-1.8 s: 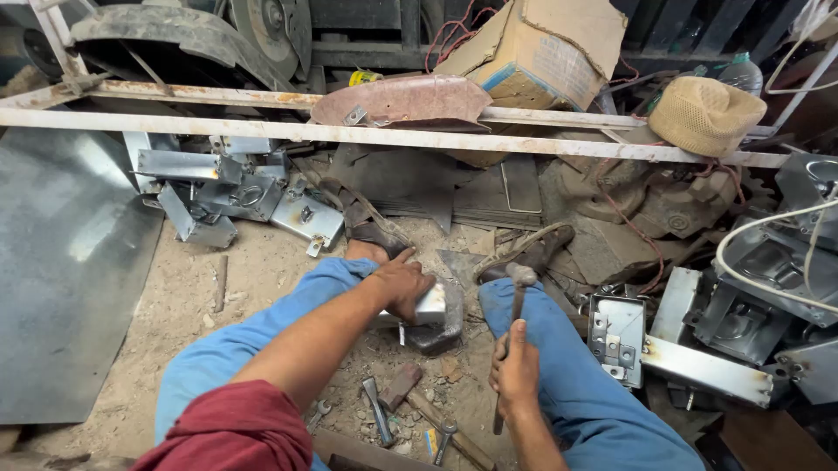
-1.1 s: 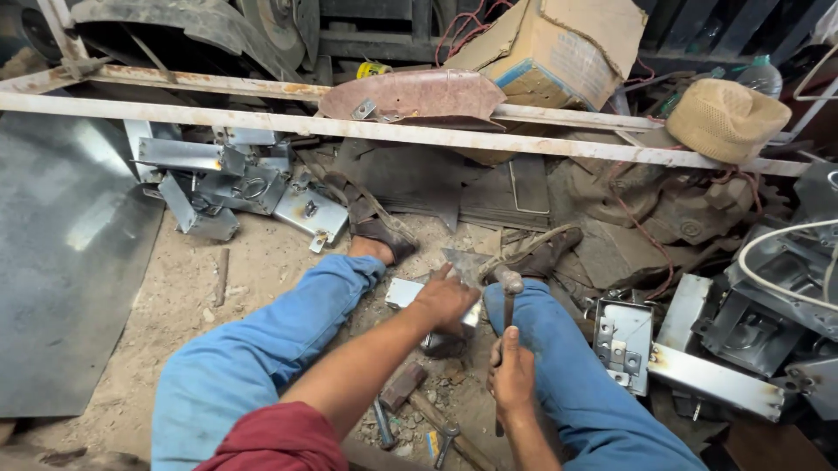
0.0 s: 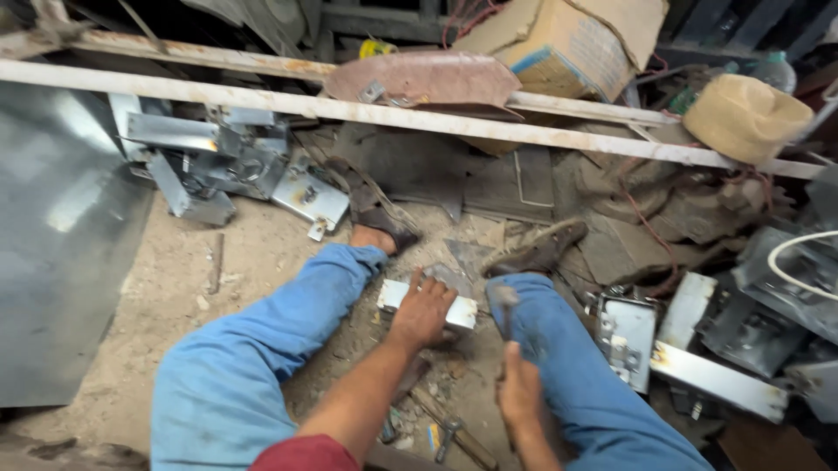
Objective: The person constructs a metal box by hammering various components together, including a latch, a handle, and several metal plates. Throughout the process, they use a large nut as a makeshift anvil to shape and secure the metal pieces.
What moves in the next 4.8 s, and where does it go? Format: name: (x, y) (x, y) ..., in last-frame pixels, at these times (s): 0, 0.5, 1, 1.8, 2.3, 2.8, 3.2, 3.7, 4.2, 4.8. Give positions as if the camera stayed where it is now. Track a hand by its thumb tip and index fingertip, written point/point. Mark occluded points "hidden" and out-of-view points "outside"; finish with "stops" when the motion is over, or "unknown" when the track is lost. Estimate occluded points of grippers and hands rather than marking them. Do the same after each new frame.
shiny sheet-metal box with latch: (428, 304) (423, 303) (423, 304) (423, 302) (424, 303) (421, 298) (436, 319) (438, 292) (436, 290) (431, 290)
small ball-peen hammer: (509, 343) (519, 355) (495, 344) (493, 341) (504, 330) (498, 336) (521, 330) (530, 340) (512, 343) (480, 338)
left hand: (453, 338)/(453, 290) (446, 334)/(446, 289) (450, 336)/(446, 290) (444, 333)/(449, 285) (444, 337)/(449, 288) (442, 332)/(447, 283) (440, 340)/(445, 304) (446, 311)/(431, 309) (440, 319)/(431, 314) (435, 320)/(430, 316)
right hand: (516, 345)/(503, 377) (525, 359)/(506, 386) (498, 346)/(493, 381) (494, 339)/(492, 356) (509, 336)/(498, 364) (501, 336)/(493, 371) (527, 333)/(507, 356) (534, 342)/(513, 364) (516, 359)/(492, 373) (487, 347)/(481, 380)

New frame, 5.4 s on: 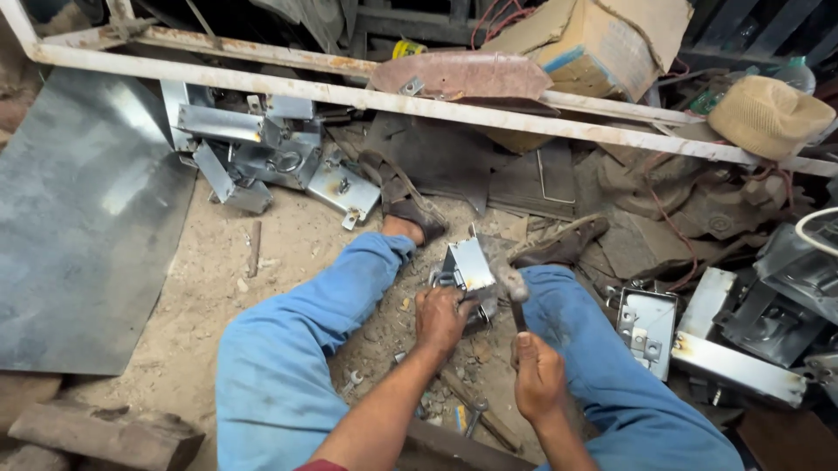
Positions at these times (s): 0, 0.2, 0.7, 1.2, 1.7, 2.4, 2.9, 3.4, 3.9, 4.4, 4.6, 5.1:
small ball-peen hammer: (521, 327) (508, 325) (507, 323) (516, 325) (524, 322) (521, 319) (516, 319) (502, 327) (525, 313) (532, 315) (515, 322) (529, 321)

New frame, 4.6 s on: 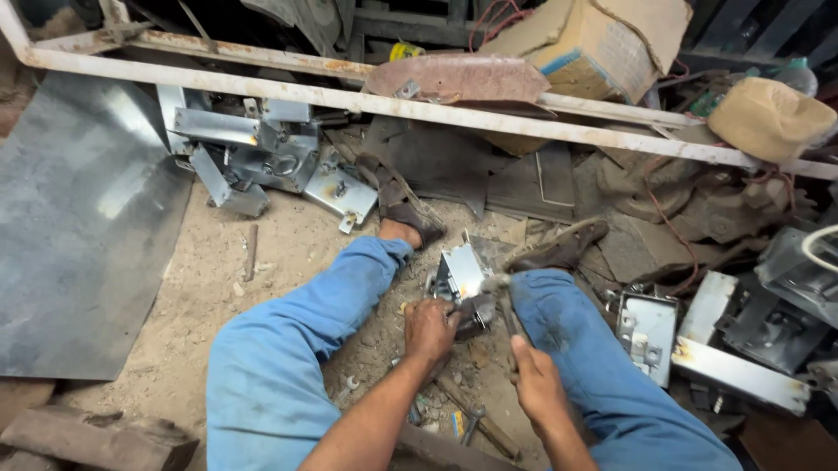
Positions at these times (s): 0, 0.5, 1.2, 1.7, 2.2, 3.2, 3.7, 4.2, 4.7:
shiny sheet-metal box with latch: (463, 280) (463, 279) (481, 297) (495, 285) (510, 262) (476, 319) (470, 361) (469, 361) (466, 294)
small ball-peen hammer: (511, 327) (524, 326) (574, 326) (564, 323) (556, 320) (553, 319) (562, 319) (574, 317) (577, 319)
left hand: (458, 315)/(455, 309) (461, 313)/(452, 307) (482, 274)/(484, 283) (488, 262)/(498, 263) (495, 271)/(504, 267) (487, 348)/(478, 322) (482, 403)/(482, 393) (472, 415)/(471, 415) (465, 273)/(456, 276)
right hand: (519, 339)/(511, 366) (531, 337)/(523, 369) (578, 324)/(559, 345) (566, 323)/(550, 345) (559, 320)/(546, 343) (555, 321)/(539, 343) (564, 320)/(547, 341) (577, 318)/(557, 339) (582, 318)/(561, 341)

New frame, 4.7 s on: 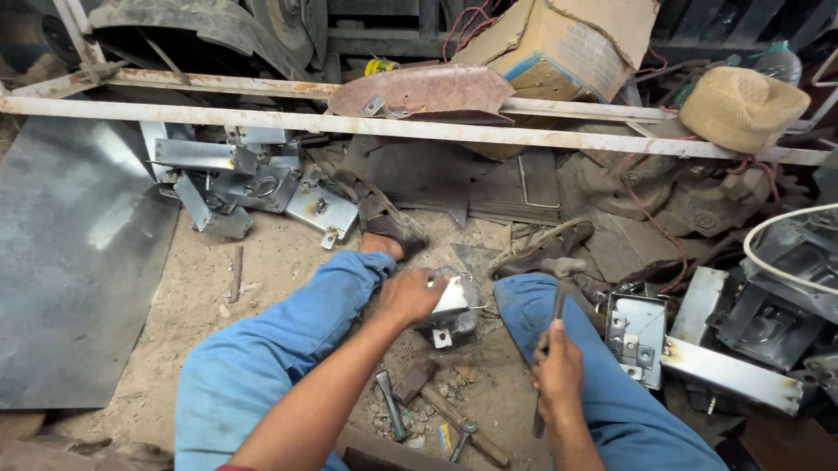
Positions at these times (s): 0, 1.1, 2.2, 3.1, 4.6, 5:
shiny sheet-metal box with latch: (445, 304) (451, 300) (479, 262) (467, 183) (449, 311) (440, 295)
small ball-peen hammer: (555, 323) (526, 319) (535, 342) (521, 341) (528, 337) (486, 334)
left hand: (443, 282)/(436, 285) (459, 270)/(445, 276) (472, 266)/(492, 254) (471, 234)/(477, 235) (445, 292)/(444, 299) (441, 261)/(433, 278)
right hand: (560, 322)/(540, 347) (530, 327)/(518, 356) (534, 351)/(523, 376) (525, 351)/(516, 376) (532, 346)/(522, 374) (495, 347)/(493, 376)

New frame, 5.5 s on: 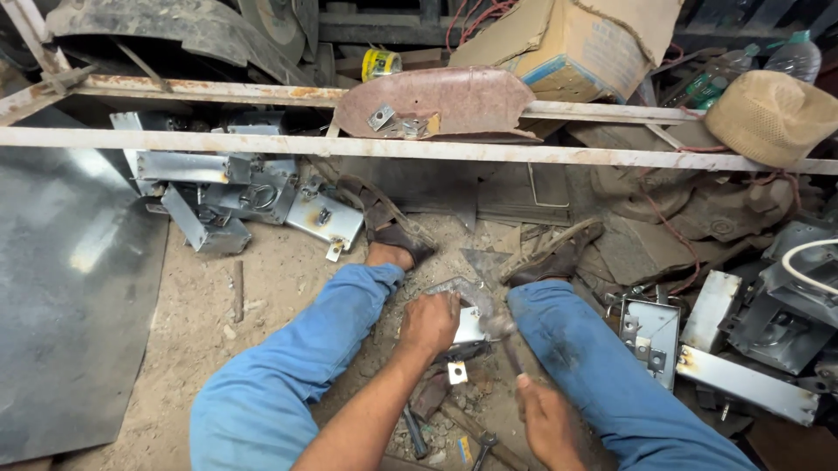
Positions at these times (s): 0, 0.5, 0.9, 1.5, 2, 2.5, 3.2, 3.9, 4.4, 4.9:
small ball-peen hammer: (515, 364) (526, 343) (529, 339) (513, 334) (508, 334) (517, 330) (529, 354) (511, 356) (531, 375) (555, 373)
left hand: (459, 296)/(449, 311) (456, 293)/(447, 309) (455, 291)/(447, 306) (455, 293)/(448, 308) (455, 294)/(449, 307) (456, 291)/(446, 306) (454, 288)/(446, 303) (455, 291)/(446, 304) (457, 291)/(448, 305) (476, 298)/(459, 306)
right hand: (525, 381)/(527, 412) (539, 365)/(538, 393) (538, 357)/(534, 388) (526, 354)/(531, 385) (514, 347)/(518, 367) (527, 350)/(527, 377) (537, 371)/(534, 394) (517, 366)/(522, 388) (537, 391)/(531, 417) (561, 392)/(553, 418)

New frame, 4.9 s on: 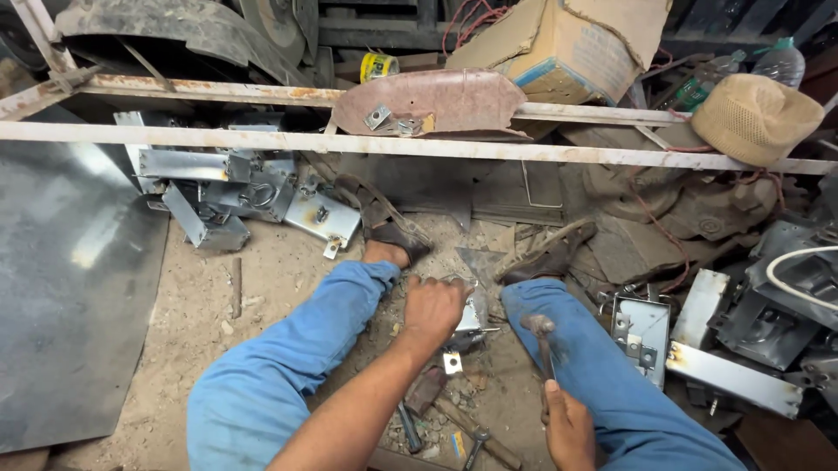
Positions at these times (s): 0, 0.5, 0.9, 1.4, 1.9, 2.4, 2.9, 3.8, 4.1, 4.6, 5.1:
shiny sheet-metal box with latch: (462, 321) (466, 314) (516, 307) (496, 267) (460, 285) (459, 299) (424, 303) (428, 294) stops
small ball-peen hammer: (547, 366) (553, 363) (551, 362) (549, 366) (549, 369) (516, 377) (500, 381) (494, 359) (484, 365) (487, 367) (470, 368)
left hand: (470, 291)/(453, 299) (474, 302)/(465, 303) (511, 320)/(514, 308) (515, 316)/(502, 312) (478, 321)/(466, 316) (465, 350)/(460, 347) (439, 353)/(440, 343) (440, 343)/(440, 344) (436, 340)/(441, 339) (440, 347)/(440, 344) (436, 355)/(443, 342)
right hand: (552, 384)/(545, 410) (553, 379)/(544, 405) (551, 381)/(545, 406) (549, 382)/(541, 409) (552, 388)/(538, 407) (523, 395)/(523, 424) (510, 398)/(513, 424) (499, 375)/(500, 394) (493, 380)/(492, 392) (491, 379)/(494, 398) (475, 378)/(484, 395)

